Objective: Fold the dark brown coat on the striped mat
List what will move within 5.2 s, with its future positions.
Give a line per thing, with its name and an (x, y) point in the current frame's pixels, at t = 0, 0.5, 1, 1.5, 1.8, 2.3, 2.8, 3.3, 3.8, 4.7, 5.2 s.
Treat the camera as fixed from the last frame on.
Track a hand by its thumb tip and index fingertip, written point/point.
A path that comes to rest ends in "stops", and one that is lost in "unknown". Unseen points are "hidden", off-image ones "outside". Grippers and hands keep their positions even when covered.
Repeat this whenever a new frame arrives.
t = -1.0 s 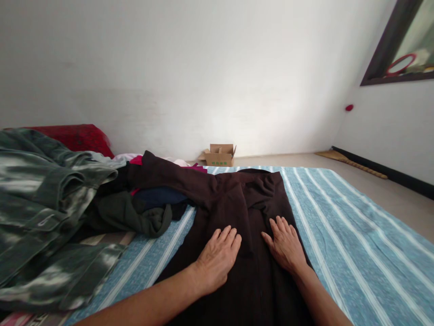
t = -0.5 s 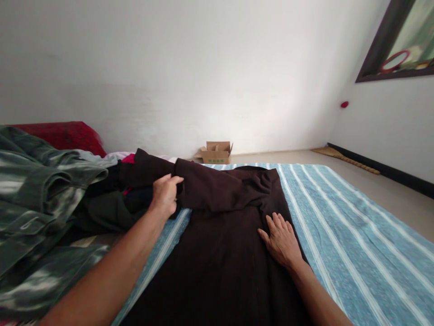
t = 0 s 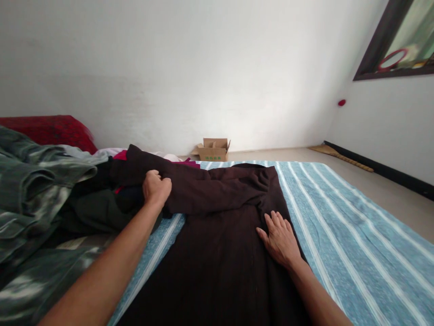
dark brown coat: (226, 233) (229, 235) (226, 233) (223, 229) (223, 227) (225, 228) (224, 228) (224, 227) (225, 228) (223, 225) (228, 219)
right hand: (259, 229)/(266, 215) (262, 229)/(268, 215) (263, 229)/(269, 216) (241, 206)/(236, 206) (241, 209)/(238, 209) (240, 210)/(238, 210) (240, 209)/(238, 209) (238, 207)/(237, 208) (239, 207)/(238, 212) (243, 200)/(243, 201) (250, 193)/(249, 195)

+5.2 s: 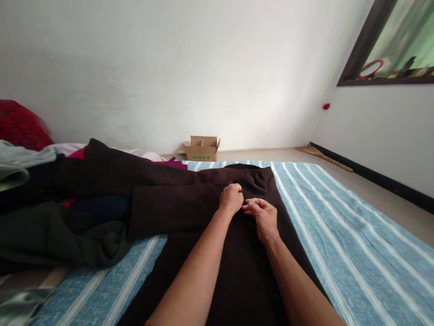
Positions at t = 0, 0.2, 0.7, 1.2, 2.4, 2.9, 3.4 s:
left hand: (239, 195)/(242, 192) (245, 196)/(246, 193) stops
right hand: (249, 200)/(247, 202) (250, 200)/(249, 203) (250, 191)/(248, 193) (249, 192)/(246, 194) (274, 180)/(274, 183) unknown

